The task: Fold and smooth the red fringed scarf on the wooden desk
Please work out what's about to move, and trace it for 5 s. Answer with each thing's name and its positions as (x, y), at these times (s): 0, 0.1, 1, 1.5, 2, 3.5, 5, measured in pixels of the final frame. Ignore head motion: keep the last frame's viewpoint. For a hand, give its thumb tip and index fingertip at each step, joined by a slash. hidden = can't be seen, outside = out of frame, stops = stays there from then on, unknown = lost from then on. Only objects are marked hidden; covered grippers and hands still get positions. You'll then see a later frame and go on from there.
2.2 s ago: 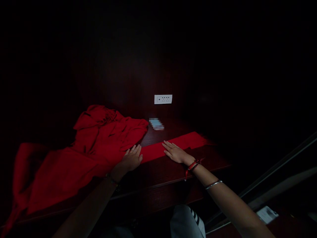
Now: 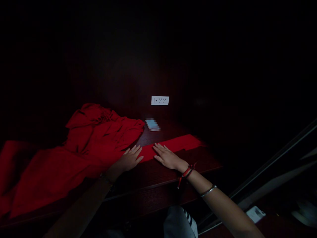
red fringed scarf: (94, 153) (94, 153) (95, 154) (96, 153) (95, 154) (100, 152) (126, 143)
left hand: (142, 157)/(142, 148) (142, 158)/(142, 149) (148, 148)/(147, 146) (151, 147)/(150, 146) (145, 162)/(146, 158) (155, 135)/(157, 132) (185, 134)/(189, 128)
right hand: (156, 157)/(154, 147) (153, 159)/(150, 149) (160, 158)/(159, 158) (155, 158)/(155, 159) (159, 157)/(159, 158) (164, 145)/(161, 143) (198, 139)/(195, 138)

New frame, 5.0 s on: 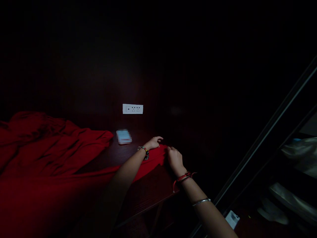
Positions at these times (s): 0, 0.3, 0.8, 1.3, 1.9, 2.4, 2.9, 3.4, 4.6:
red fringed scarf: (67, 172) (66, 173) (61, 174) (57, 177) (55, 178) (53, 178) (51, 179) (50, 181) (23, 190)
left hand: (159, 147)/(164, 139) (159, 147)/(164, 140) (147, 155)/(154, 148) (153, 146)/(158, 137) (153, 155)/(158, 145) (155, 153)/(159, 145) (160, 167)/(162, 159) (151, 175)/(152, 161) (98, 181)/(108, 172)
right hand: (171, 152)/(168, 151) (172, 154)/(169, 151) (160, 166)/(154, 158) (165, 157)/(161, 149) (170, 161)/(164, 154) (171, 159)/(164, 152) (172, 161)/(165, 153) (162, 157)/(160, 150) (147, 153)/(146, 147)

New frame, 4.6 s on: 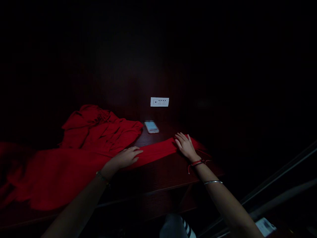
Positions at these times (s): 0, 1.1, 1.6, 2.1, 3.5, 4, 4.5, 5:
red fringed scarf: (97, 155) (90, 157) (89, 156) (94, 154) (92, 155) (93, 155) (94, 154) (91, 155)
left hand: (138, 157)/(143, 152) (130, 168)/(135, 167) (135, 174)/(136, 171) unknown
right hand: (175, 141)/(173, 136) (168, 155)/(163, 153) (170, 156)/(162, 153) (165, 155)/(159, 150) (166, 152)/(162, 152) (162, 149)/(159, 142) (158, 148)/(158, 141) (156, 151)/(156, 144)

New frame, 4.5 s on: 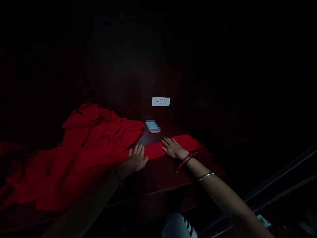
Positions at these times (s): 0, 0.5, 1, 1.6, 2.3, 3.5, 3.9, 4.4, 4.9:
red fringed scarf: (96, 153) (93, 154) (93, 154) (93, 154) (93, 154) (93, 154) (93, 154) (93, 154) (90, 156)
right hand: (160, 147)/(160, 140) (158, 151)/(157, 144) (158, 152)/(157, 144) (167, 146)/(165, 140) (175, 141)/(173, 137) (151, 155)/(149, 147) (155, 154)/(153, 146) (156, 154)/(154, 147) (153, 157)/(149, 151)

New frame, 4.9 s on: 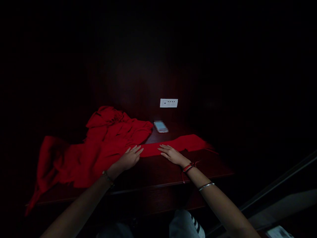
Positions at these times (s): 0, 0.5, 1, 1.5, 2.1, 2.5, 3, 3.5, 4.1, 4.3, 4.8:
left hand: (138, 156)/(143, 150) (134, 154)/(137, 153) (133, 161)/(136, 160) (131, 160)/(134, 159) (128, 164)/(134, 162) (129, 165)/(135, 162) (145, 158)/(147, 150) (144, 157)/(144, 149) (143, 157)/(144, 149) (143, 157)/(144, 149) (146, 150)/(148, 145)
right hand: (161, 154)/(157, 149) (162, 153)/(160, 152) (164, 156)/(160, 155) (165, 156)/(160, 154) (166, 154)/(162, 153) (166, 156)/(161, 153) (156, 154)/(154, 147) (151, 154)/(149, 147) (153, 154)/(152, 146) (156, 154)/(155, 146) (159, 159)/(156, 156)

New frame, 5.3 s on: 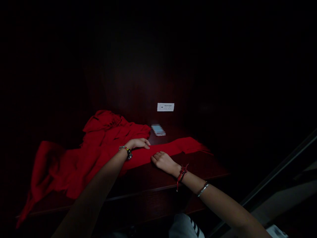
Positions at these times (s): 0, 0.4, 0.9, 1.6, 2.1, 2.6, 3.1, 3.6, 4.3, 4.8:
red fringed scarf: (106, 153) (106, 153) (108, 152) (126, 143) (134, 143) (132, 144) stops
left hand: (149, 149)/(150, 148) (149, 145)/(152, 143) (152, 142)/(154, 140) (177, 123)/(178, 120) (189, 123)/(191, 120) (185, 127)/(189, 123) (186, 128)/(189, 124) (184, 131)/(188, 127) (187, 131)/(190, 130) (192, 142)/(191, 137)
right hand: (155, 161)/(154, 160) (153, 156)/(151, 154) (160, 155)/(158, 154) (188, 134)/(184, 132) (201, 132)/(198, 133) (192, 138)/(193, 134) (194, 138)/(194, 133) (193, 140)/(194, 134) (199, 141)/(196, 137) (200, 144)/(196, 140)

